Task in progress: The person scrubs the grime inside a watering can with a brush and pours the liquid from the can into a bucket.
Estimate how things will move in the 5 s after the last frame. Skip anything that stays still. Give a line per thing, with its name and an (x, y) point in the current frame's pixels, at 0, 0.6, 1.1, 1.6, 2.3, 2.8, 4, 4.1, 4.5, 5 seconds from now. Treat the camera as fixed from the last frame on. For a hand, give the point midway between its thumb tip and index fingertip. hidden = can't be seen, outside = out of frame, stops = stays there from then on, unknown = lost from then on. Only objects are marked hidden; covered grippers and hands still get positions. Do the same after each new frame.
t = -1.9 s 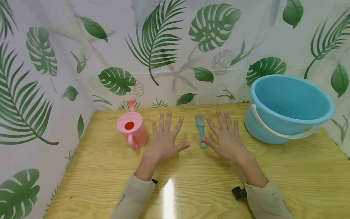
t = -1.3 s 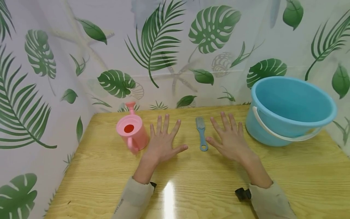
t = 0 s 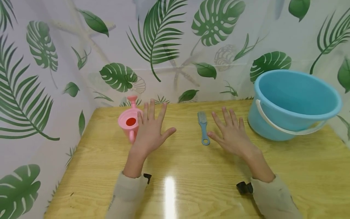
left hand: (177, 116) (155, 116) (138, 121) (136, 125) (137, 126) (139, 129) (142, 128) (143, 127) (145, 126) (145, 124)

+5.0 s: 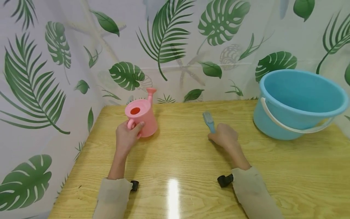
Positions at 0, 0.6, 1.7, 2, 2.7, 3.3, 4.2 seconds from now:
pink watering can: (142, 117) (142, 117) (152, 115) (157, 113) (160, 113) (164, 111) (176, 115)
blue scrub brush: (211, 126) (211, 126) (216, 115) (217, 113) (219, 109) (216, 104) (200, 115)
left hand: (151, 121) (150, 121) (161, 122) (165, 120) (168, 119) (171, 120) (179, 127)
right hand: (217, 135) (219, 133) (220, 124) (220, 122) (223, 119) (221, 115) (212, 123)

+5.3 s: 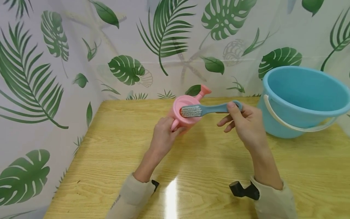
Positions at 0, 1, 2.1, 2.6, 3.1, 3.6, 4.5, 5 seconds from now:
pink watering can: (186, 112) (193, 116) (198, 119) (202, 121) (201, 120) (197, 119) (200, 120) (200, 120)
blue scrub brush: (211, 109) (215, 113) (201, 124) stops
left hand: (185, 128) (191, 132) (198, 137) (201, 138) (199, 137) (197, 135) (199, 137) (200, 138)
right hand: (226, 109) (225, 109) (208, 127) (214, 126) (210, 129) (215, 126) (219, 126) (211, 127)

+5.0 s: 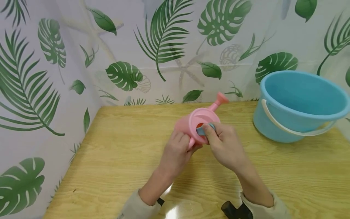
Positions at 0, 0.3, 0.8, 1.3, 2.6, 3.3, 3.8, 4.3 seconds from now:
pink watering can: (199, 125) (198, 125) (201, 128) (204, 130) (207, 131) (202, 128) (200, 127) (198, 125)
blue scrub brush: (201, 131) (201, 130) (201, 134) (204, 136) (208, 137) (205, 134) (202, 133) (199, 132)
left hand: (199, 143) (198, 143) (200, 145) (203, 146) (207, 147) (201, 147) (201, 146) (198, 144)
right hand: (210, 132) (216, 130) (212, 135) (214, 136) (220, 137) (221, 136) (210, 137) (215, 135)

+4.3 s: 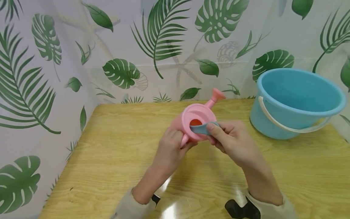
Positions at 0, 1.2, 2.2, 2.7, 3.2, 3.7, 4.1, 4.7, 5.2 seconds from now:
pink watering can: (195, 122) (204, 129) (206, 131) (202, 128) (201, 126) (187, 118) (195, 122) stops
blue scrub brush: (197, 129) (204, 132) (206, 136) (203, 136) (203, 132) (194, 127) (197, 130) stops
left hand: (195, 141) (202, 146) (207, 149) (202, 145) (203, 146) (189, 137) (195, 140) stops

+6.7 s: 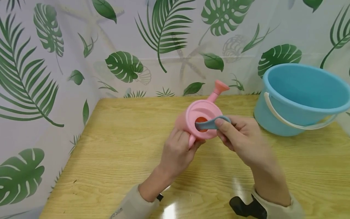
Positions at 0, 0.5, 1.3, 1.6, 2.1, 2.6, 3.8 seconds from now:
pink watering can: (200, 119) (199, 118) (194, 114) (195, 114) (192, 113) stops
blue scrub brush: (203, 125) (203, 124) (203, 127) (202, 121) (197, 126) (198, 132) (201, 125)
left hand: (202, 137) (199, 137) (194, 131) (196, 131) (192, 131) stops
right hand: (217, 126) (212, 129) (208, 129) (215, 125) (208, 132) (202, 134) (214, 131)

